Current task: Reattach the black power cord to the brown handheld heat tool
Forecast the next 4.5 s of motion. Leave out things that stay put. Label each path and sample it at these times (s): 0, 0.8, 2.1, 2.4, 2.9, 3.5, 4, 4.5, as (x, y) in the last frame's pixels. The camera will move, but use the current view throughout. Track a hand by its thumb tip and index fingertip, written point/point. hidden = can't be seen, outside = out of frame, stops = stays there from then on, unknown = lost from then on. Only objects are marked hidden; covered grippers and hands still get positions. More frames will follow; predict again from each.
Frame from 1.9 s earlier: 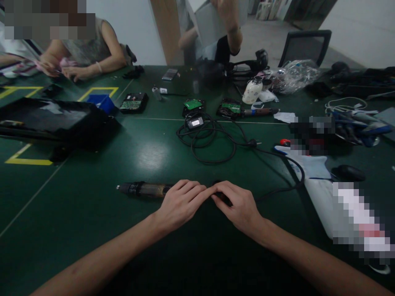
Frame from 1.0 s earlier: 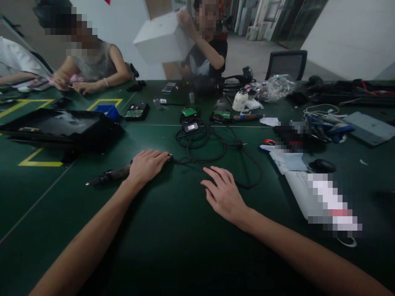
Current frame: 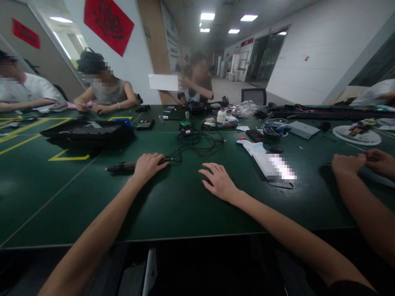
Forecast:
brown handheld heat tool: (133, 167) (173, 182) (161, 177) (160, 178) stops
black power cord with adapter: (199, 143) (206, 150) (209, 151) (210, 151) (210, 150) (210, 149) (210, 151) (207, 153)
left hand: (169, 162)/(165, 160) (206, 200)/(205, 189) (194, 178)/(195, 172) (194, 180)/(194, 174) (193, 181)/(193, 176) (189, 176)/(188, 171) stops
right hand: (206, 179)/(200, 171) (220, 185)/(210, 183) (207, 193)/(204, 196) (209, 191)/(205, 192) (220, 178)/(214, 173) (221, 178)/(216, 176) (219, 177)/(215, 169) (211, 193)/(208, 194)

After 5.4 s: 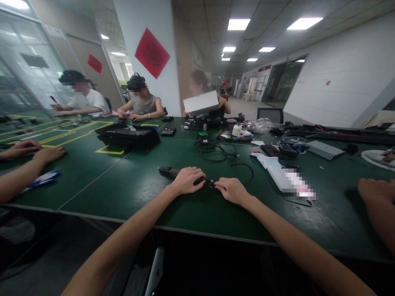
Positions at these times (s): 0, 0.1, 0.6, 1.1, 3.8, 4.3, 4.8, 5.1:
brown handheld heat tool: (177, 174) (177, 174) (179, 174) (177, 177) (127, 163) (120, 163) (111, 164) (129, 170)
black power cord with adapter: (225, 160) (226, 159) (226, 158) (224, 158) (219, 171) (221, 176) (218, 157) (218, 157)
left hand: (205, 182)/(205, 179) (205, 183)/(206, 179) (207, 184)/(206, 177) (205, 186)/(205, 181) (134, 137)/(132, 142) unknown
right hand: (217, 186)/(214, 187) (220, 183)/(217, 184) (222, 187)/(218, 184) (223, 191)/(222, 178) (226, 164)/(221, 168) (223, 188)/(221, 187) (228, 155)/(230, 140) (236, 166)/(226, 154)

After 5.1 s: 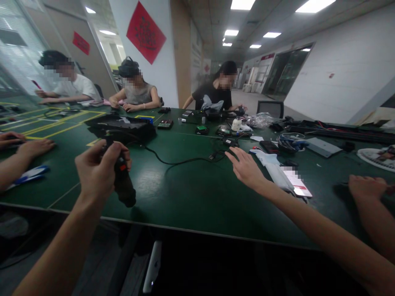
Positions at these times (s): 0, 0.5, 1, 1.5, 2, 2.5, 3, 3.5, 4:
brown handheld heat tool: (121, 173) (108, 178) (141, 173) (174, 182) (169, 174) (171, 175) (177, 173) stops
black power cord with adapter: (217, 155) (218, 156) (210, 146) (213, 160) (221, 154) (222, 158) (228, 158) stops
left hand: (123, 144)/(125, 150) (107, 150)/(113, 157) (161, 170)/(159, 172) (189, 186)/(188, 182) (202, 180)/(198, 175) (202, 182)/(202, 176) (210, 186)/(211, 177) stops
right hand: (236, 164)/(226, 151) (221, 177)/(221, 176) (206, 155)/(202, 152) (219, 181)/(218, 178) (220, 202)/(216, 200) (212, 192)/(208, 190) (224, 173)/(222, 173) (219, 190)/(217, 190) (215, 185)/(213, 187)

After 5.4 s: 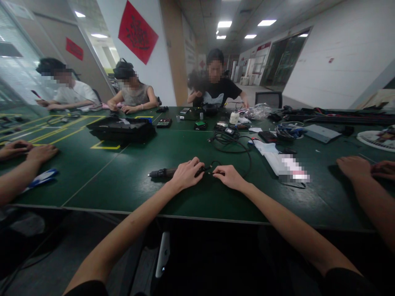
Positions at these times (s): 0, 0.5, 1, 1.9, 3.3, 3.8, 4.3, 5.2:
brown handheld heat tool: (173, 173) (173, 175) (174, 174) (171, 173) (171, 174) (176, 175) (169, 172) (135, 146)
black power cord with adapter: (231, 151) (231, 152) (232, 150) (232, 158) (234, 162) (236, 163) (234, 159) (233, 150)
left hand: (204, 173)/(204, 166) (204, 175)/(204, 172) (205, 183)/(206, 176) (202, 176)/(200, 171) (203, 180)/(200, 175) (210, 181)/(205, 174) (200, 172)/(200, 169) (157, 140)/(155, 137)
right hand: (214, 175)/(213, 176) (211, 171)/(212, 172) (219, 164)/(219, 164) (239, 177)/(236, 170) (243, 182)/(240, 177) (263, 176)/(258, 173) (258, 163)/(253, 157) (246, 120)/(246, 122)

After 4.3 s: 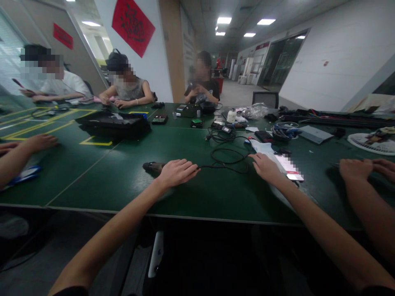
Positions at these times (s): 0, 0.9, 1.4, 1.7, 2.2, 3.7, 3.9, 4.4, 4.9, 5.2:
brown handheld heat tool: (163, 170) (126, 142) (157, 164) (156, 182) (166, 179) (167, 169) (166, 169) (165, 170) (166, 171) (168, 170)
black power cord with adapter: (230, 158) (229, 149) (218, 140) (216, 142) (215, 138) (222, 144) stops
left hand: (195, 171)/(195, 168) (151, 136)/(149, 133) (176, 163)/(177, 161) (190, 190)/(192, 186) (196, 190)/(198, 187) (197, 175)/(197, 170) (197, 175)/(197, 170) (197, 175)/(196, 171) (198, 176)/(198, 172) (199, 179)/(199, 175)
right hand: (253, 162)/(248, 156) (243, 119)/(243, 120) (239, 144)/(233, 141) (226, 157)/(226, 146) (206, 166)/(196, 158) (220, 185)/(215, 185) (209, 186)/(207, 187) (206, 175)/(202, 176) (205, 170)/(204, 171) (205, 167)/(206, 169)

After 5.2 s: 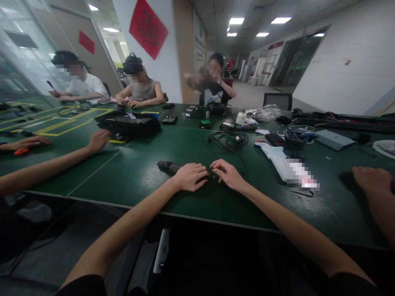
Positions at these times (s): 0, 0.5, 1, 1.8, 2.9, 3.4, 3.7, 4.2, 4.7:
right hand: (214, 170)/(214, 172) (213, 173)/(211, 174) (214, 177)/(215, 178) (215, 179)/(216, 178) stops

